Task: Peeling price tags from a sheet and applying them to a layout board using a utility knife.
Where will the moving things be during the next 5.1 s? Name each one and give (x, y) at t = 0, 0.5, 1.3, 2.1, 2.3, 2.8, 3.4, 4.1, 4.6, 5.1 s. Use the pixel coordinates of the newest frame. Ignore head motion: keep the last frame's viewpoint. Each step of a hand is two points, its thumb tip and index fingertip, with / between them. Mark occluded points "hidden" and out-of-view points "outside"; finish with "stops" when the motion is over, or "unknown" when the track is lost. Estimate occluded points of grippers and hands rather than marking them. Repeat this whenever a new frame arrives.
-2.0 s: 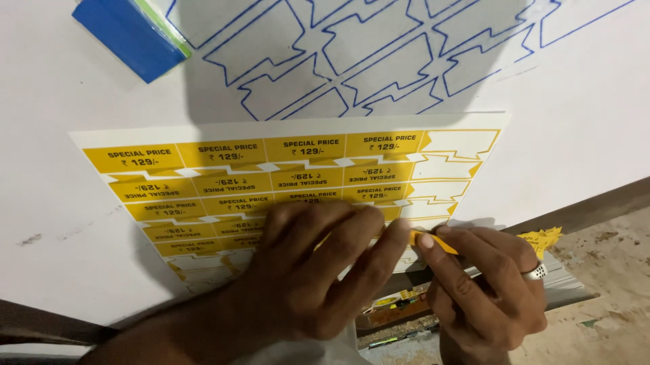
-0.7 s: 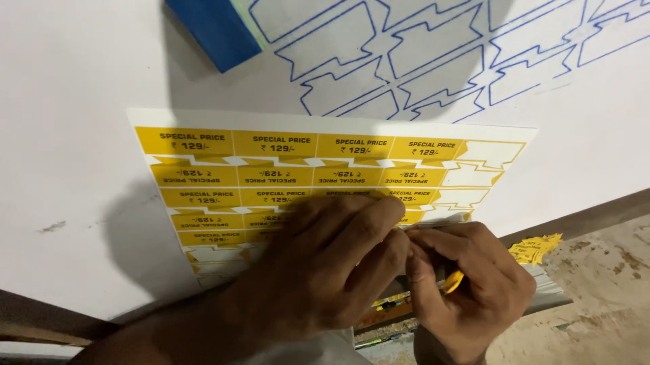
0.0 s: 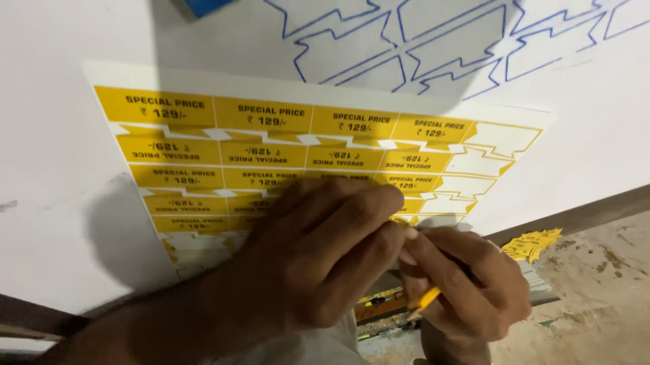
yellow utility knife: (428, 298) (424, 287) (440, 235) (425, 235) (423, 232) (432, 236) (407, 264) (396, 296) (413, 253) (436, 251)
left hand: (388, 248)/(390, 226) (384, 268)/(377, 238) (378, 247)/(375, 225) (372, 251)/(372, 235) (369, 251)/(371, 234) (374, 250)/(372, 234) (377, 253)/(371, 236) (369, 252)/(367, 236) (371, 256)/(365, 247) (361, 290)/(366, 268)
right hand: (406, 245)/(418, 229) (381, 239)/(410, 227) (454, 242)/(425, 220) (465, 284)/(419, 239) (461, 273)/(423, 240) (461, 308)/(436, 236) (404, 289)/(407, 260) (387, 290)/(394, 278) (404, 267)/(419, 251) (446, 273)/(429, 250)

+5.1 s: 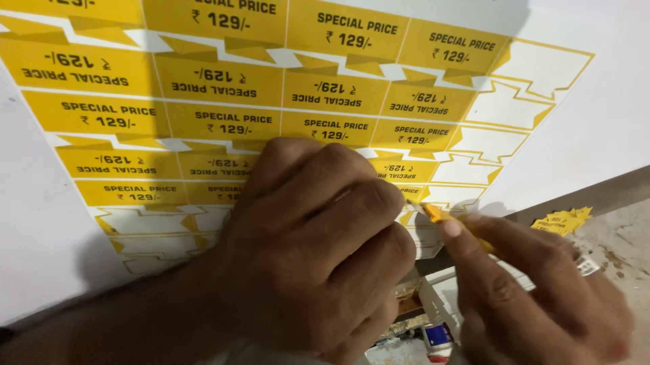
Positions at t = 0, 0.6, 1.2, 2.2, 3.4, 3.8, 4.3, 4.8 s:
yellow utility knife: (459, 227) (488, 214) (479, 223) (450, 210) (517, 250) (434, 259) (424, 278) hidden
left hand: (382, 269)/(390, 240) (409, 216)/(407, 202) (411, 222)/(428, 178) (402, 238)/(418, 188) (416, 246)/(412, 211) (418, 251)/(408, 219) (405, 242)/(408, 224) (410, 242)/(402, 224)
right hand: (470, 253)/(452, 225) (539, 284)/(527, 277) (472, 241)/(458, 214) (460, 222)/(471, 182) (411, 234)/(465, 185) (422, 266)/(447, 229) (406, 259)/(426, 227) (392, 279)/(403, 245)

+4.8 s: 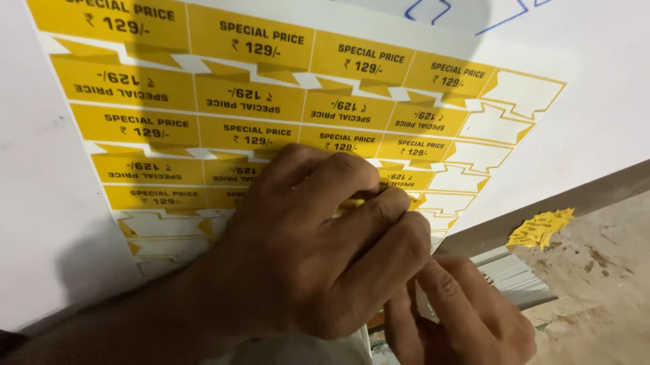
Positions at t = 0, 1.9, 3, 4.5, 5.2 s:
yellow utility knife: hidden (466, 241) (442, 226) (436, 227) (474, 208)
right hand: (395, 276)/(405, 245) (469, 257)/(466, 228) (444, 257)/(443, 223) (455, 253)/(456, 219) (503, 231)/(506, 198)

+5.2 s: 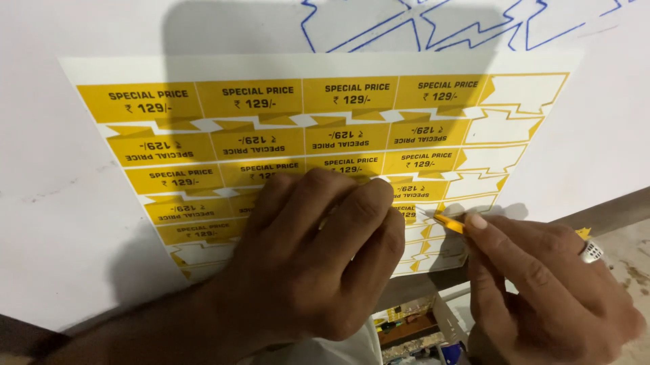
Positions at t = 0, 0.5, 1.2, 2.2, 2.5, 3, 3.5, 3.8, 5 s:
yellow utility knife: (453, 224) (460, 221) (481, 226) (462, 238) (465, 227) (461, 227) (469, 220) (478, 223) (468, 219)
left hand: (390, 223)/(385, 210) (393, 221)/(388, 208) (395, 227)/(395, 206) (399, 220)/(400, 199) (402, 218)/(405, 200) (395, 232)/(402, 198) (393, 232)/(394, 199) (397, 226)/(396, 197) (398, 221)/(384, 203)
right hand: (482, 245)/(479, 216) (481, 243)/(478, 233) (471, 231)/(470, 202) (501, 268)/(488, 247) (503, 249)/(472, 228) (492, 260)/(474, 233) (491, 260)/(516, 280) (490, 262)/(499, 267) (493, 248)/(510, 291)

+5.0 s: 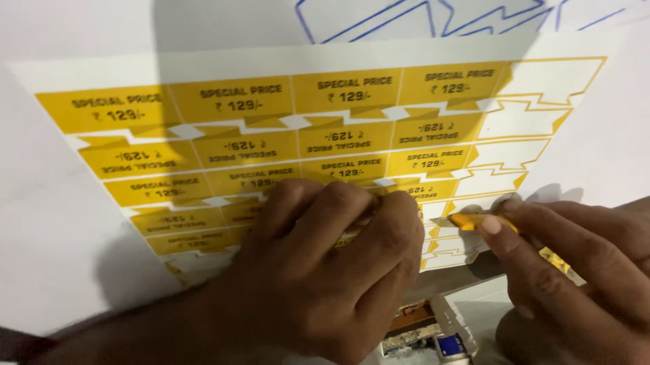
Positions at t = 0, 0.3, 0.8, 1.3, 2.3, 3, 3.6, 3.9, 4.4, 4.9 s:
yellow utility knife: (481, 222) (485, 251) (481, 235) (481, 232) (420, 307) (450, 300) (465, 247) (462, 243) (451, 238) (451, 234)
left hand: (409, 237)/(393, 217) (402, 241)/(403, 209) (402, 247)/(405, 212) (395, 256)/(412, 216) (408, 295)/(405, 244) (389, 291)/(389, 234) (392, 294)/(401, 226) (386, 281)/(394, 224) (372, 282)/(383, 223) (370, 273)/(382, 228)
right hand: (509, 255)/(526, 301) (500, 265)/(498, 266) (490, 279)/(496, 272) (511, 252)/(504, 260) (412, 251)/(418, 224) (423, 261)/(434, 230) (494, 262)/(464, 239) (499, 280)/(456, 236) (487, 299)/(446, 231) (496, 284)/(447, 232)

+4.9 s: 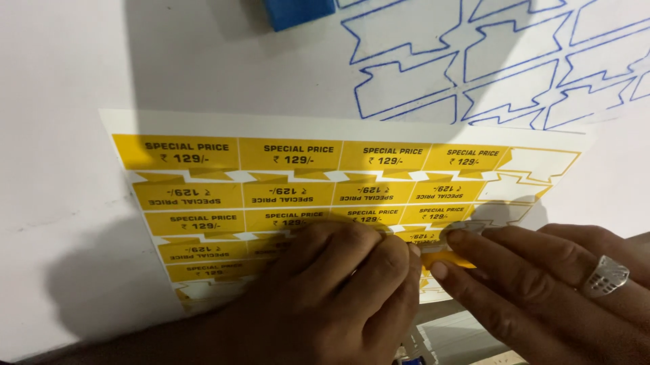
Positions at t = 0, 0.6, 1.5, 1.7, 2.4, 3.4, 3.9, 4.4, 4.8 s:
yellow utility knife: (447, 260) (477, 253) (628, 355) (618, 331) (473, 280) (465, 269) (468, 270) (466, 267) (462, 267)
sheet of yellow price tag stickers: (340, 227) (340, 227) (340, 227) (383, 234) (401, 232) (384, 230) stops
left hand: (384, 288)/(398, 250) (386, 283)/(400, 245) (448, 343)/(464, 329) (428, 270)/(475, 263) (412, 284)/(442, 238) (396, 288)/(413, 241) (403, 278)/(419, 242) (401, 282)/(417, 244) (399, 283)/(416, 246)
right hand: (482, 303)/(445, 258) (520, 298)/(496, 251) (533, 362)/(556, 334) (565, 291)/(615, 283) (483, 303)/(470, 262) (481, 297)/(447, 256) (485, 300)/(452, 257) (484, 295)/(447, 255) (483, 293)/(450, 254)

